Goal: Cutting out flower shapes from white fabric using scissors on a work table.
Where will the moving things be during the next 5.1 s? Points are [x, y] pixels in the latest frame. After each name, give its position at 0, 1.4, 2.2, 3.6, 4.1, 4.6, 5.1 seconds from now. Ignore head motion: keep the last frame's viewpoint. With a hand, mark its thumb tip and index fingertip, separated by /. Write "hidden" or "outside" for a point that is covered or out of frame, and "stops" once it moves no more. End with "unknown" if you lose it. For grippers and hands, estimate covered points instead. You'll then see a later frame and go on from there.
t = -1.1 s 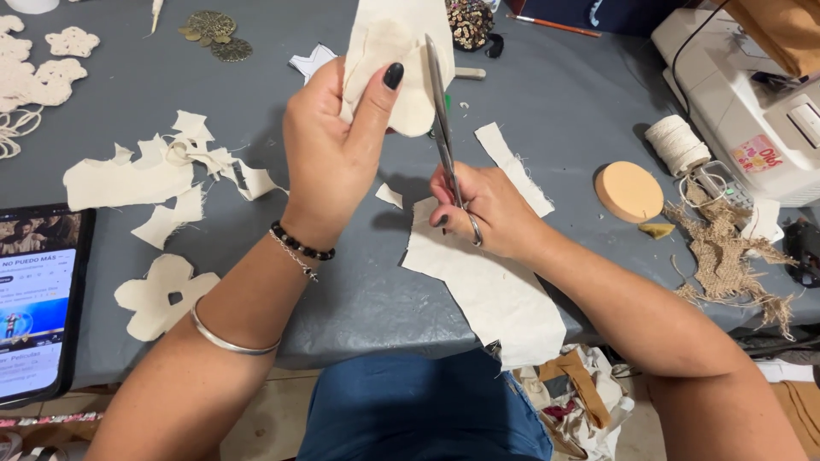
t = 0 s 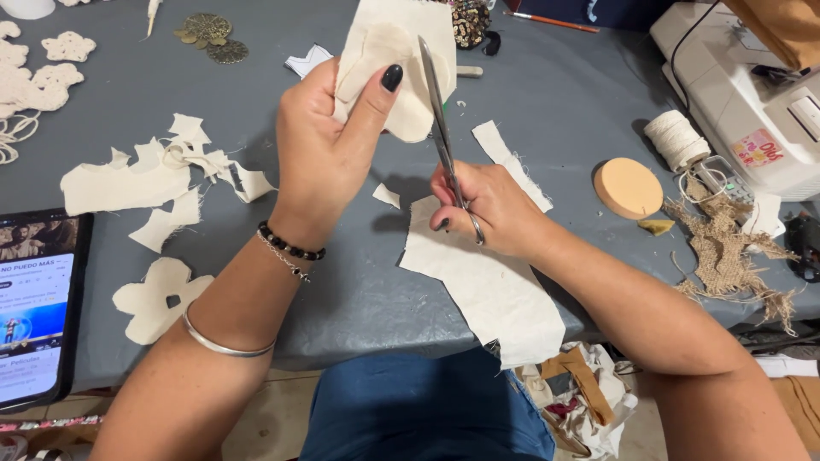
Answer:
metal scissors: [443, 143] [453, 130] [448, 130] [437, 146] [428, 158] [436, 167] [440, 178]
white fabric piece with pinned flower template: [398, 67] [392, 95] [369, 69] [360, 73] [339, 79] [346, 77] [386, 118]
left hand: [387, 73]/[375, 109] [413, 95]/[416, 96] [390, 79]/[383, 56] [363, 94]/[353, 37] [334, 102]/[342, 38] [334, 106]/[351, 40] [366, 135]/[387, 64]
right hand: [428, 213]/[454, 202] [435, 205]/[459, 200] [434, 205]/[468, 195] [434, 217]/[465, 200] [432, 230]/[465, 207] [439, 245]/[460, 210] [447, 247]/[450, 218]

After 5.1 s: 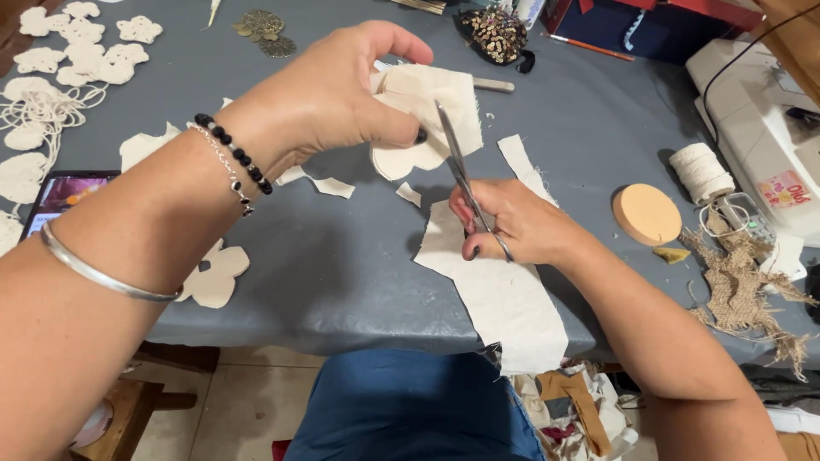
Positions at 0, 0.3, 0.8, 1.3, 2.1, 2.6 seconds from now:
white fabric piece with pinned flower template: [423, 119] [428, 129] [418, 128] [406, 120] [417, 140] [429, 143]
left hand: [403, 132]/[430, 70] [405, 145]/[434, 81] [400, 144]/[425, 79] [387, 139]/[414, 68] [401, 157]/[430, 92] [422, 159]/[423, 106]
right hand: [465, 246]/[470, 221] [460, 249]/[472, 222] [454, 253]/[473, 224] [448, 249]/[477, 226] [454, 259]/[474, 229] [458, 251]/[471, 228]

